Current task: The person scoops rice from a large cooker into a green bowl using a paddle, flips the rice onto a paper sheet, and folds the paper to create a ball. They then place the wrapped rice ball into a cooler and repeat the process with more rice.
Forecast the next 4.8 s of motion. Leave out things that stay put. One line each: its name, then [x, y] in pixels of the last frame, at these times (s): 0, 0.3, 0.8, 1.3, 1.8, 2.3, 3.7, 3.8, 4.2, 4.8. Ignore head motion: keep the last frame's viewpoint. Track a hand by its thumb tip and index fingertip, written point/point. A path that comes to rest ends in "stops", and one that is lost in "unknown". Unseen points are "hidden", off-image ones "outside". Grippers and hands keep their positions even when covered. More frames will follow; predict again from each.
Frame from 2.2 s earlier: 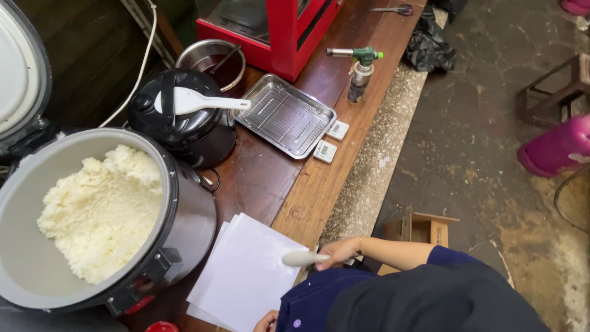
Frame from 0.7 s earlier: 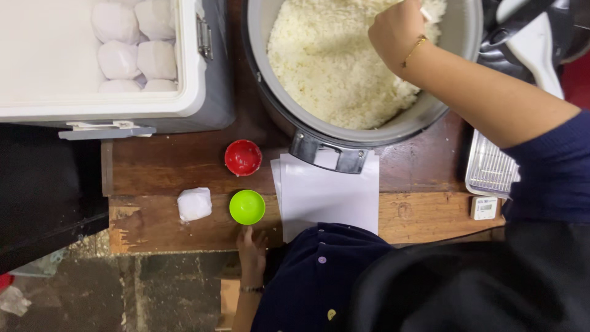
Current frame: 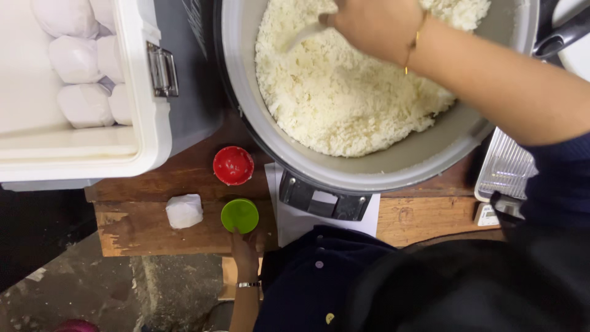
white rice paddle: [312, 31] [354, 98] [354, 111] [342, 111] [325, 46] [332, 67] outside outside [437, 117] [442, 129]
green plastic bowl: [240, 216] [239, 222] [238, 228] [238, 231] [239, 234] [252, 233] [377, 54] [374, 67] [356, 101] [340, 154]
portion of white rice: hidden hidden hidden hidden hidden hidden [386, 58] [383, 73] [369, 104] [345, 159]
left hand: [235, 227]/[238, 221] [230, 231]/[235, 222] [226, 238]/[233, 229] [226, 242]/[233, 229] [224, 241]/[232, 228] [243, 234]/[249, 226] [355, 89]/[344, 14] [344, 95]/[337, 21] [321, 123]/[334, 43] [361, 217]/[300, 127]
right hand: [335, 36]/[333, 26] [377, 99]/[382, 93] [375, 117]/[373, 108] [359, 116]/[366, 106] [350, 40]/[353, 40] [339, 71]/[352, 68] outside outside [474, 150]/[443, 126] [484, 165]/[443, 124]

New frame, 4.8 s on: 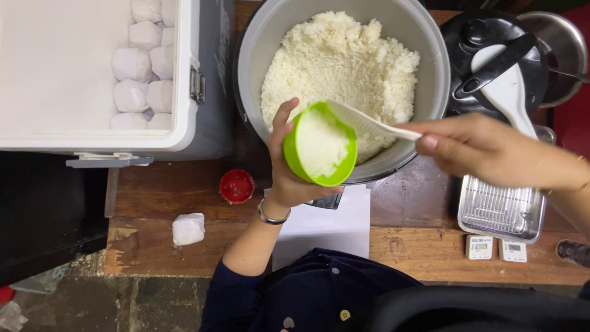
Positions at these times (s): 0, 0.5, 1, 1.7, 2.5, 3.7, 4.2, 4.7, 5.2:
white rice paddle: [387, 129] [370, 150] [343, 88] [345, 158] [333, 126] [325, 130] [373, 81] [381, 111] [352, 222]
green plastic bowl: [320, 145] [308, 167] [267, 214] [273, 235] [277, 226] [264, 219] [280, 136] [304, 136] [311, 203]
portion of white rice: [322, 143] [304, 168] [267, 210] [272, 227] [275, 220] [264, 212] [281, 136] [305, 134] [316, 201]
left hand: [340, 191]/[291, 121] [334, 199]/[274, 161] [273, 246]/[240, 195] [223, 258]/[253, 199] [234, 249]/[254, 195] [257, 241]/[257, 189] [318, 162]/[249, 132] [332, 174]/[266, 114] [337, 244]/[284, 189]
right hand: [418, 147]/[389, 127] [409, 159]/[368, 137] [361, 90]/[347, 74] [364, 158]/[348, 150] [343, 124]/[353, 125] [330, 133]/[345, 136] [382, 86]/[380, 87] [409, 145]/[391, 100] [373, 252]/[346, 219]

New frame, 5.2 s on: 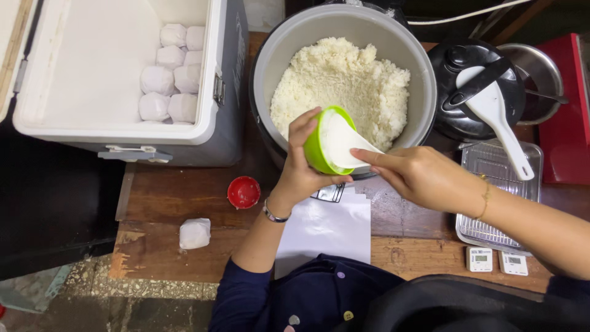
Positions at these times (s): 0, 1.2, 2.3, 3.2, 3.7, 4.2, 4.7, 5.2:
white rice paddle: [360, 150] [308, 227] [320, 221] [305, 224] [301, 216] [288, 233] [288, 222] [286, 253]
green plastic bowl: [328, 141] [286, 230] [294, 220] [290, 219] [274, 223] [269, 232] [271, 222] [274, 240]
portion of white rice: [332, 138] [284, 243] [292, 227] [287, 231] [273, 226] [271, 245] [270, 228] [267, 249]
left hand: [349, 183]/[309, 123] [320, 252]/[261, 224] [309, 259]/[270, 200] [269, 251]/[281, 188] [284, 264]/[252, 198] [299, 237]/[249, 245] [298, 238]/[244, 228] [259, 273]/[271, 204]
right hand: [378, 173]/[355, 149] [338, 245]/[310, 226] [351, 247]/[333, 220] [328, 248]/[298, 222] [332, 240]/[314, 223] [312, 252]/[288, 225] [315, 234]/[300, 223] [313, 270]/[272, 246]

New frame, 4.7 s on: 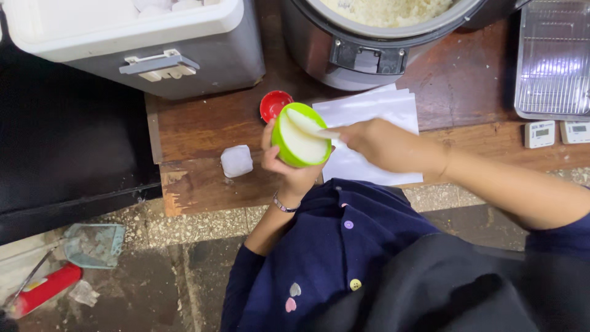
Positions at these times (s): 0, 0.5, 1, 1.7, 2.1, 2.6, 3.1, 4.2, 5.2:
white rice paddle: [321, 132] [324, 154] [327, 160] [335, 165] [331, 164] [332, 163] [346, 158] [463, 119] [439, 142]
green plastic bowl: [301, 136] [308, 152] [305, 165] [320, 168] [317, 163] [308, 156] [314, 167] [342, 138] [303, 143]
portion of white rice: [301, 141] [304, 162] [306, 182] [321, 185] [313, 173] [303, 154] [320, 168] hidden [348, 139]
left hand: [333, 151]/[275, 143] [298, 185]/[299, 119] [257, 159]/[321, 127] [282, 163]/[332, 139] [276, 144]/[324, 136] [275, 171]/[291, 129] [327, 208]/[287, 152] [352, 149]/[341, 124] [291, 142]/[294, 132]
right hand: [351, 139]/[334, 132] [358, 168]/[310, 149] [379, 182]/[324, 159] [383, 180]/[326, 162] [371, 177]/[325, 169] [360, 182]/[335, 157] [378, 175]/[358, 158] [468, 138]/[462, 119] [447, 159]/[442, 137]

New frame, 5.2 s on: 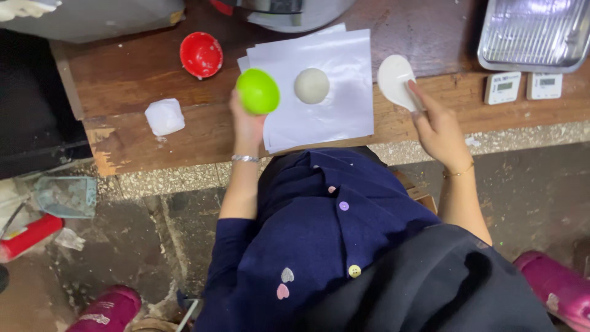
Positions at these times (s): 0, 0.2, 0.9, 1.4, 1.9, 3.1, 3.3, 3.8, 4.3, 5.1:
white rice paddle: [406, 92] [364, 91] [215, 105] [227, 107] stops
green plastic bowl: [257, 91] [228, 115] [221, 116] stops
white wrapping paper sheet: [312, 90] [312, 90] [312, 90] [304, 81] [302, 69] [314, 62] [314, 64] [311, 62] stops
left hand: [241, 91]/[247, 77] [208, 117]/[220, 109] [226, 139]/[218, 136] [305, 140]/[305, 138] [295, 102]/[295, 105] [322, 109]/[333, 91] [323, 108]/[333, 90] [323, 107]/[328, 89] stops
right hand: [414, 113]/[411, 84] [370, 110]/[373, 88] [252, 127]/[246, 114] [334, 138]/[332, 133] [333, 107]/[338, 98] [354, 61]/[366, 32] [354, 68]/[365, 38] [349, 48]/[351, 43] [353, 44]/[350, 41] [350, 72]/[353, 49]

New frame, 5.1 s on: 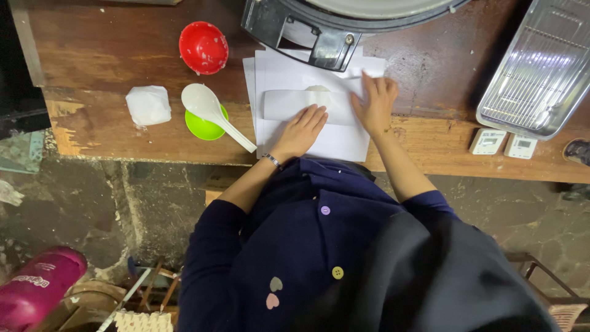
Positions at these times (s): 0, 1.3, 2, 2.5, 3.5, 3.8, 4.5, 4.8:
white wrapping paper sheet: [318, 96] [323, 100] [330, 102] [330, 105] stops
left hand: [316, 130]/[325, 112] [317, 131]/[327, 116] [315, 121]/[324, 95] [315, 121]/[325, 96] [316, 133]/[328, 120] [316, 134]/[326, 118] [307, 120]/[316, 107] [312, 132]/[323, 119]
right hand: [354, 97]/[362, 75] [330, 112]/[322, 104] [358, 110]/[355, 103] [345, 128]/[346, 109] [337, 109]/[338, 95] [337, 118]/[331, 110] stops

